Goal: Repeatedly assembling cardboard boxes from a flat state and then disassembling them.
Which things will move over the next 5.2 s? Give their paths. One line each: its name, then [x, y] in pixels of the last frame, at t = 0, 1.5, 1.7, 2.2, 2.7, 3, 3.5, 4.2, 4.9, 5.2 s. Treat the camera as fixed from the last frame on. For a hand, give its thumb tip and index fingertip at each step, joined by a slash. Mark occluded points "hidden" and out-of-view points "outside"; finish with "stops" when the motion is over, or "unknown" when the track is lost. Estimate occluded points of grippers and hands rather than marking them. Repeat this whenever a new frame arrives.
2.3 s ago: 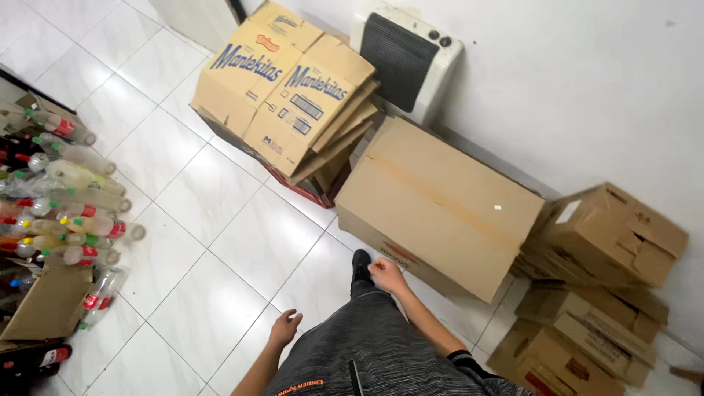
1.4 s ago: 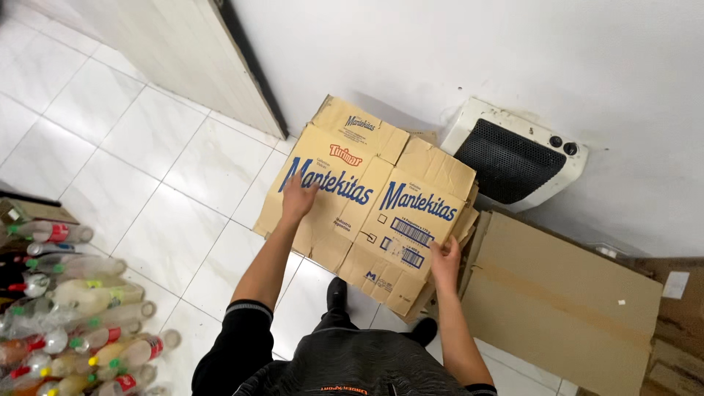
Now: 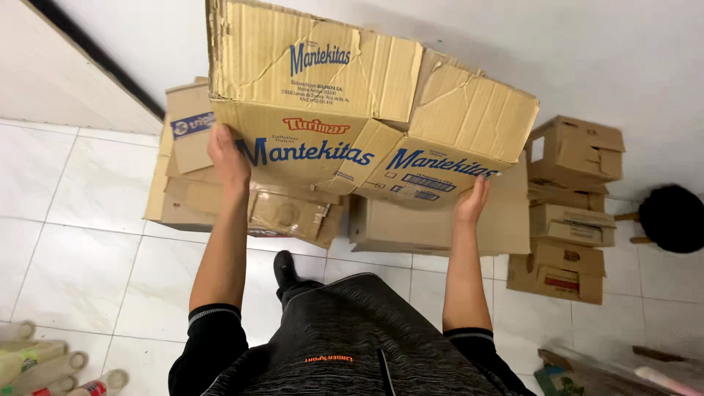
yellowish Mantekitas cardboard box: [363, 121] [497, 171] [494, 179] [518, 187] [535, 183] [551, 186] [578, 196] [571, 198] [557, 195] [543, 198]
left hand: [219, 128]/[235, 132] [424, 209]/[420, 189] [415, 218]/[414, 196] [453, 200]/[436, 193] [434, 203]/[426, 196] [459, 198]/[450, 187] [515, 241]/[525, 194] [503, 217]/[511, 195] [486, 176]/[465, 156] [492, 197]/[441, 172]
right hand: [484, 168]/[491, 166] [578, 164]/[571, 145] [577, 159]/[567, 138] [580, 147]/[603, 128] [551, 196]/[550, 181] [517, 208]/[510, 172] [499, 219]/[493, 189] [523, 230]/[522, 225] [506, 211]/[503, 193] [577, 192]/[599, 171]

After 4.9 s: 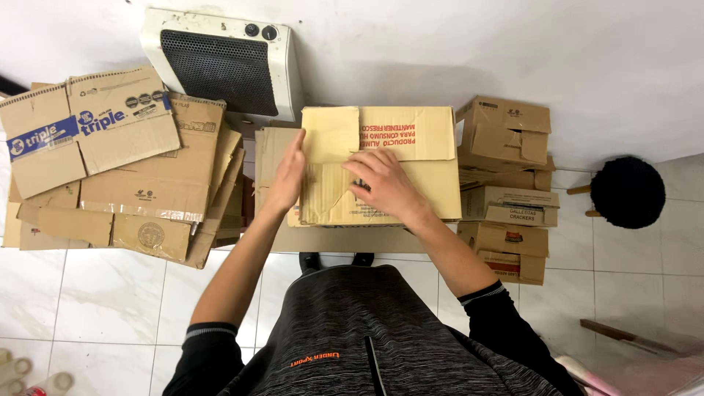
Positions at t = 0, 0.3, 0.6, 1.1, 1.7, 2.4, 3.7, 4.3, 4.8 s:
yellowish Mantekitas cardboard box: [380, 165] [369, 170] [371, 178] [384, 133] [365, 127] [353, 141] [354, 162] stops
left hand: [300, 148]/[304, 129] [325, 172]/[287, 148] [329, 179]/[309, 163] [269, 170]/[291, 156] [298, 182]/[292, 158] [308, 208]/[288, 184] [312, 215]/[313, 201] [315, 201]/[313, 185] [314, 193]/[308, 172]
right hand: [349, 187]/[343, 167] [416, 163]/[442, 139] [429, 172]/[437, 163] [495, 174]/[463, 150] [430, 204]/[427, 166] [391, 214]/[407, 191] [375, 157]/[391, 120] [370, 156]/[381, 121] [371, 166]/[383, 156]

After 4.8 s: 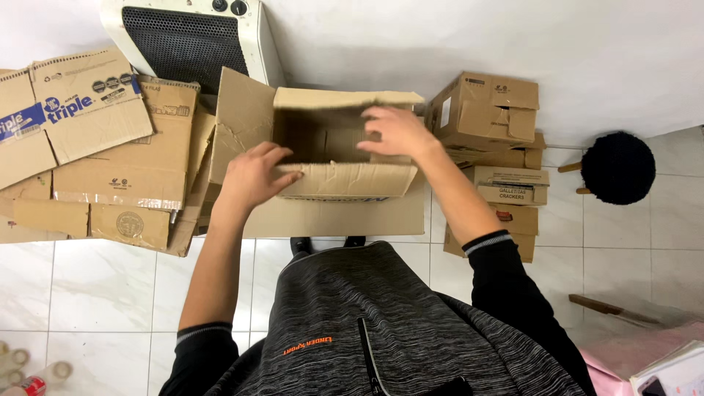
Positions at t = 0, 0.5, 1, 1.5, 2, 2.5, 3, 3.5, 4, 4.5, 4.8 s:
left hand: [297, 177]/[290, 155] [309, 159]/[313, 114] [305, 159]/[315, 110] [311, 143]/[302, 79] [285, 131]/[266, 94] [228, 186]/[236, 155] [270, 167]/[265, 148] [314, 157]/[316, 146] [271, 129]/[280, 118] [290, 158]/[274, 145] [290, 155]/[286, 148]
right hand: [356, 146]/[368, 136] [456, 141]/[445, 111] [450, 145]/[467, 103] [405, 136]/[407, 109] [368, 118]/[364, 112] [330, 137]/[323, 126] [309, 175]/[316, 158] [317, 164]/[322, 164] [309, 166]/[309, 148] [406, 146]/[431, 139] [397, 156]/[403, 166]

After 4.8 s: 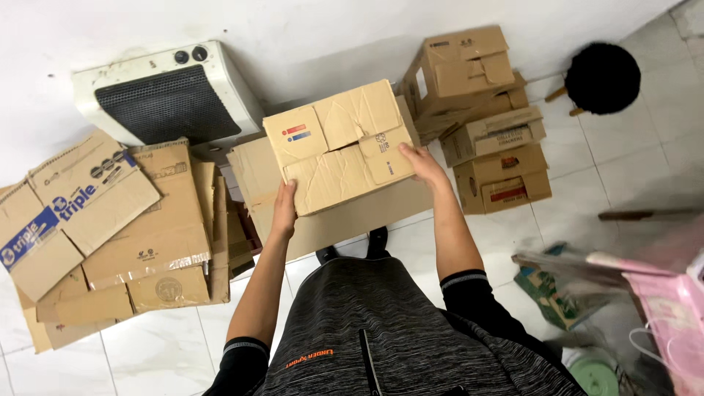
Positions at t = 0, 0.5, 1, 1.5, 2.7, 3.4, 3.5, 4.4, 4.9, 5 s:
yellowish Mantekitas cardboard box: [341, 146] [372, 144] [501, 150] [549, 170] [531, 171] [523, 162] stops
left hand: [292, 174]/[285, 169] [324, 173]/[316, 160] [468, 161]/[457, 145] [514, 176]/[493, 174] [508, 183]/[491, 186] [462, 258]/[453, 275] [448, 284]/[447, 300] [336, 349]/[357, 346] [136, 319]/[154, 312] [106, 290]/[117, 290]
right hand: [392, 140]/[400, 148] [438, 155]/[439, 158] [569, 167]/[563, 172] [605, 180]/[604, 186] [572, 171]/[571, 173] [524, 227]/[521, 229] [507, 229]/[502, 233] [331, 250]/[332, 252] [192, 177]/[197, 168] [175, 168]/[184, 154]

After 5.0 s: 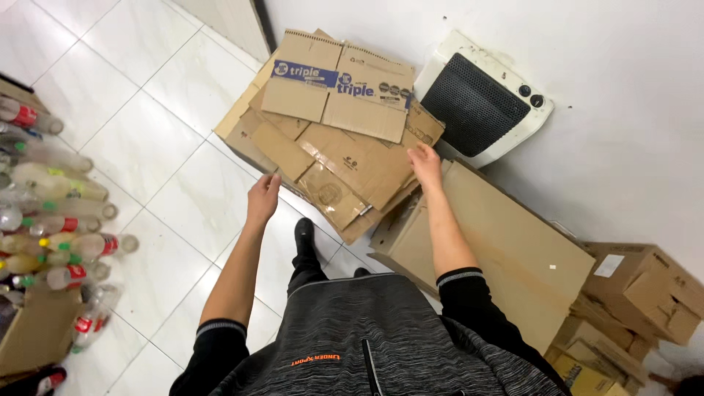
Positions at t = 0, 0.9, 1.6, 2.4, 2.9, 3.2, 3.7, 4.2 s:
small blue-striped Triple cardboard box: [339, 85] [345, 115] [428, 182] [499, 249] [514, 256] [517, 255] [499, 244] [503, 260]
left hand: [277, 174]/[277, 177] [289, 92]/[277, 88] [360, 131]/[359, 122] [511, 202]/[497, 193] [518, 206]/[514, 192] [540, 295]/[545, 270] [496, 268]/[524, 229] [515, 261]/[521, 229]
right hand: [407, 150]/[417, 144] [392, 119]/[408, 127] [500, 241]/[496, 245] [516, 309]/[524, 313] [566, 336]/[564, 316] [556, 314]/[567, 303] [546, 312]/[571, 295] [542, 283]/[540, 274]

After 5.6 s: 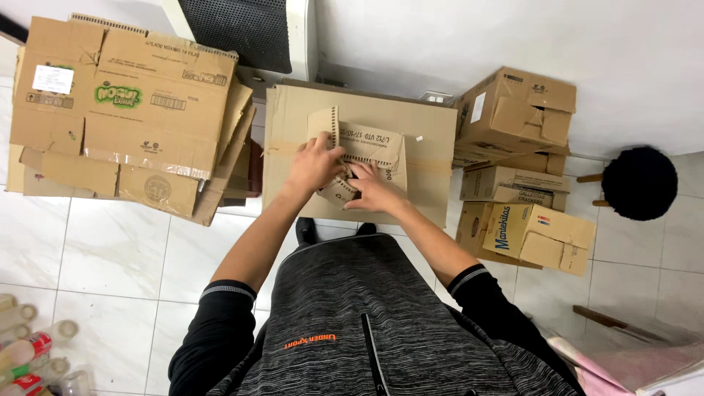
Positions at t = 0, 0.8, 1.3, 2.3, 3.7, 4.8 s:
small blue-striped Triple cardboard box: [357, 162] [361, 161] [364, 162] [375, 151] [371, 157] [364, 159]
left hand: [344, 170]/[339, 155] [336, 172]/[325, 157] [332, 160]/[310, 144] [343, 184]/[326, 144] [329, 167]/[307, 147] [319, 182]/[331, 162]
right hand: [343, 211]/[349, 186] [340, 193]/[355, 161] [393, 157]/[418, 150] [399, 179]/[427, 164] [385, 156]/[382, 149] [350, 193]/[348, 177]

